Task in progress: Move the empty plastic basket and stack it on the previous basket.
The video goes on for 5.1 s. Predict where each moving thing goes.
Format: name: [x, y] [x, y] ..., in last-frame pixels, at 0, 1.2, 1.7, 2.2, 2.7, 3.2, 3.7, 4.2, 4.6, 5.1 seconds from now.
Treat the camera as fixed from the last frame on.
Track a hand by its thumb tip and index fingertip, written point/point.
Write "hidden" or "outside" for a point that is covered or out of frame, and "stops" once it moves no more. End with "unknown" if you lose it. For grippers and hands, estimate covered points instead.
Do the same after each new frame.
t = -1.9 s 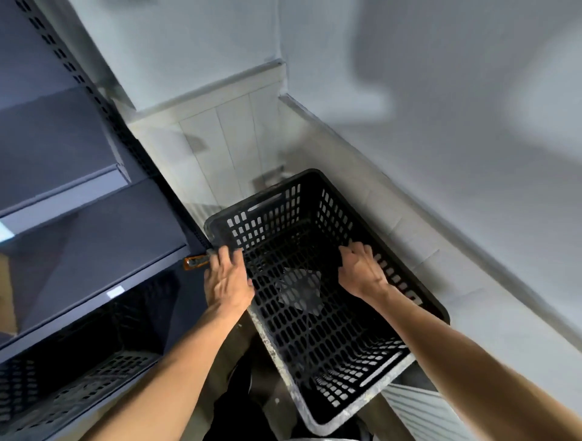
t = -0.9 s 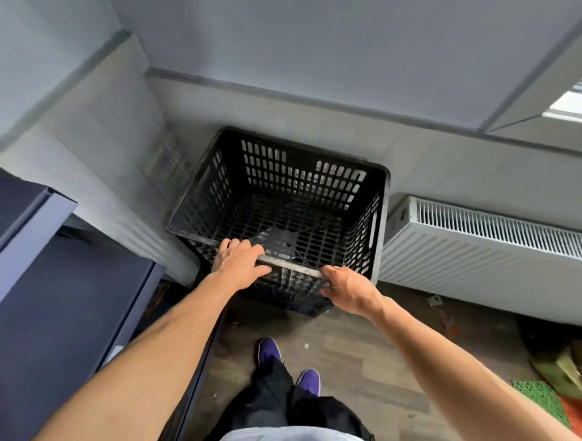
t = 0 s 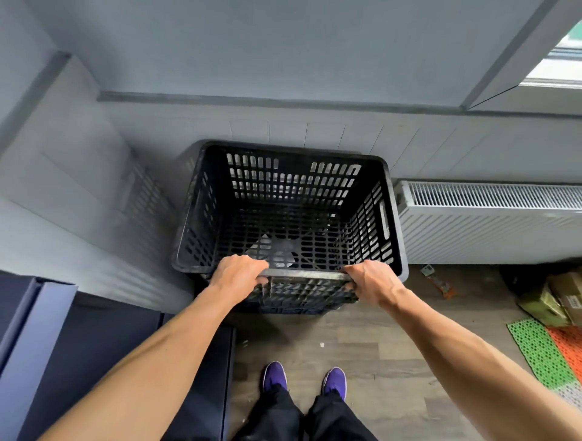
black plastic basket with worn grey rim: [289, 227] [291, 221] [291, 222] [292, 223] [293, 222] [293, 222] [293, 223] [289, 222] [285, 215] [285, 215]
left hand: [266, 273]/[261, 270] [267, 269]/[259, 268] [268, 271]/[261, 270] [268, 272]/[263, 271] [271, 273]/[264, 268] [272, 272]/[267, 262] [272, 272]/[267, 267] [274, 282]/[272, 257] [304, 300]/[291, 272] [289, 439]/[262, 414]
right hand: [349, 278]/[350, 273] [350, 274]/[347, 265] [347, 272]/[345, 264] [352, 277]/[352, 271] [348, 277]/[349, 272] [348, 277]/[348, 272] [348, 272]/[344, 273] [347, 283]/[342, 268] [344, 294]/[333, 266] [317, 380]/[292, 356]

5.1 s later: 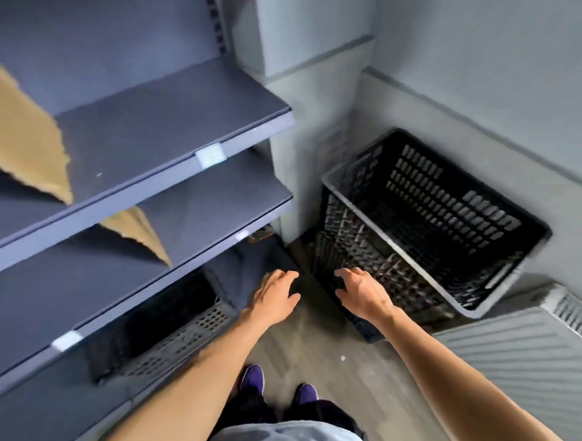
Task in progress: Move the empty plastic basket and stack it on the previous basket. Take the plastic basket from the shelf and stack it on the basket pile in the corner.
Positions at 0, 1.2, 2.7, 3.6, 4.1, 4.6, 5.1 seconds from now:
black plastic basket with round emblem: [164, 332] [164, 332] [156, 325] [179, 350] [186, 354] [199, 395] [215, 427]
left hand: [298, 293]/[297, 271] [93, 410]/[103, 390] [138, 371]/[144, 370] [132, 371]/[124, 346] [136, 353]/[126, 358] [152, 388]/[149, 388] [166, 385]/[162, 366]
right hand: [339, 289]/[337, 268] [132, 406]/[148, 389] [147, 354]/[157, 360] [201, 379]/[208, 367] [218, 381]/[216, 373] [239, 409]/[247, 390] outside/[279, 432]

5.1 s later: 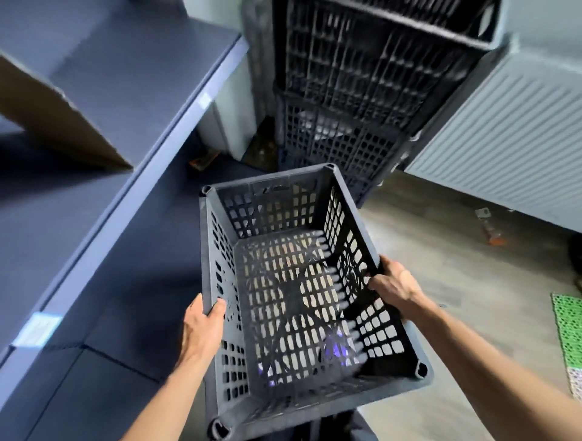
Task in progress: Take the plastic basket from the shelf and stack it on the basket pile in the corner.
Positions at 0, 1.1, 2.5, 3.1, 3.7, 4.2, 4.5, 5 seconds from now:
black plastic basket with round emblem: [300, 305] [508, 55] outside outside outside outside outside outside
left hand: [222, 298]/[199, 291] outside outside outside outside outside outside outside
right hand: [372, 279]/[365, 267] outside outside outside outside outside outside outside

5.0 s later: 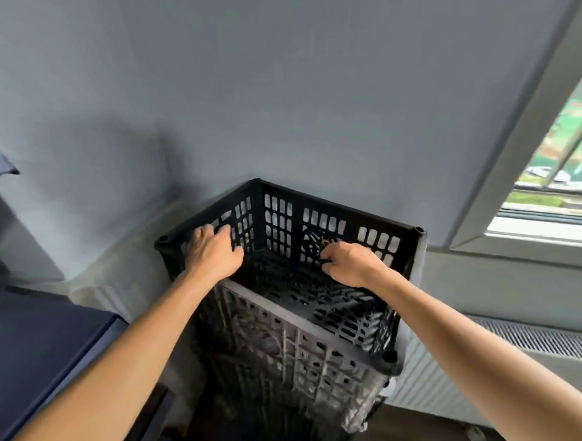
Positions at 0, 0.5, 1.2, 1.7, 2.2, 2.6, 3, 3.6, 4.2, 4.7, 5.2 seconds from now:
black plastic basket with round emblem: [296, 291] [287, 289] [292, 282] [291, 283] [289, 285] [286, 285] [286, 281] [283, 279] [284, 279] [296, 279] [297, 273]
left hand: [238, 246]/[223, 224] [194, 237]/[186, 224] [196, 249]/[175, 226] [189, 244]/[183, 243] [237, 257]/[232, 245] [279, 300]/[269, 296] [278, 299]/[269, 296] [260, 299]/[255, 289] [249, 257]/[253, 254] [217, 226]/[212, 198] [211, 227]/[212, 195]
right hand: [324, 263]/[321, 253] [287, 340]/[298, 315] [318, 315]/[321, 297] [308, 312]/[313, 280] [309, 312]/[319, 294] [303, 315]/[322, 306] [302, 313]/[321, 306] [323, 317]/[356, 315] [346, 273]/[369, 287] [407, 256]/[421, 236] [404, 254]/[416, 246]

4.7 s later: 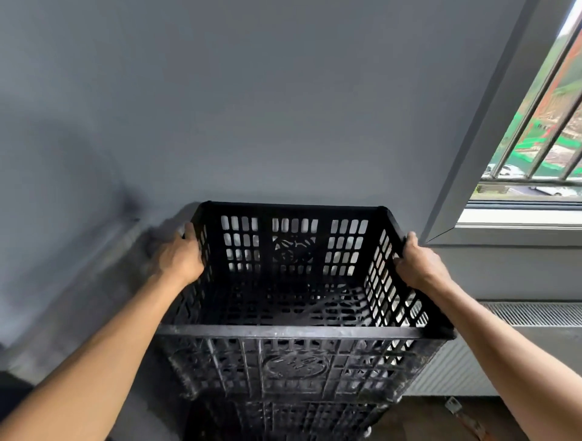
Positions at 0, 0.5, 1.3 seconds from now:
right hand: [402, 260]/[412, 239] [398, 259]/[408, 250] [402, 262]/[409, 253]

